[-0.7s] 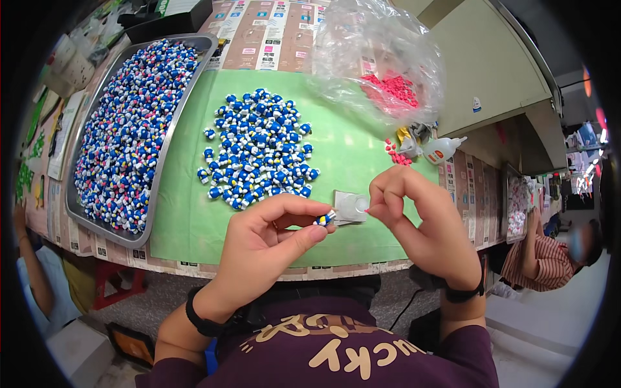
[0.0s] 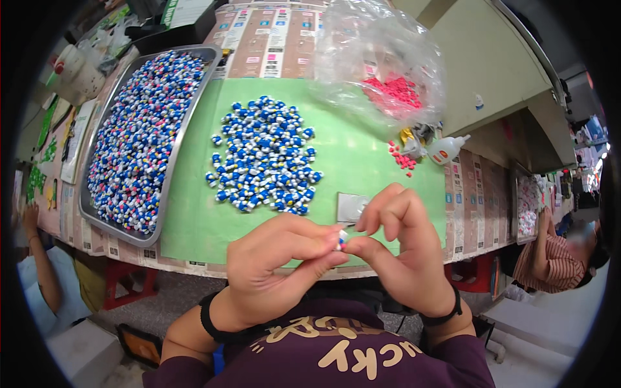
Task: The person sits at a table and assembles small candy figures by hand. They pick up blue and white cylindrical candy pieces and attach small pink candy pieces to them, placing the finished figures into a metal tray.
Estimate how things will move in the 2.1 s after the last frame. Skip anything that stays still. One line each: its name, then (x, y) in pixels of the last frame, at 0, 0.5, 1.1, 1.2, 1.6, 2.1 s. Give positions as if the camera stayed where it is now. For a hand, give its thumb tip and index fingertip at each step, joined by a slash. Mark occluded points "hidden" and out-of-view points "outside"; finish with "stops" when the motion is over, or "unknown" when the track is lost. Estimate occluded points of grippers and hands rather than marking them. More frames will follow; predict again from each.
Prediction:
left hand: (338, 255)/(336, 243) (138, 170)/(128, 163) (216, 202)/(217, 192) (214, 201)/(219, 194) (338, 267)/(347, 259) (339, 259)/(346, 253)
right hand: (349, 245)/(387, 234) (433, 202)/(454, 197) (410, 226)/(412, 222) (408, 227)/(410, 224) (366, 271)/(372, 266) (359, 259)/(385, 261)

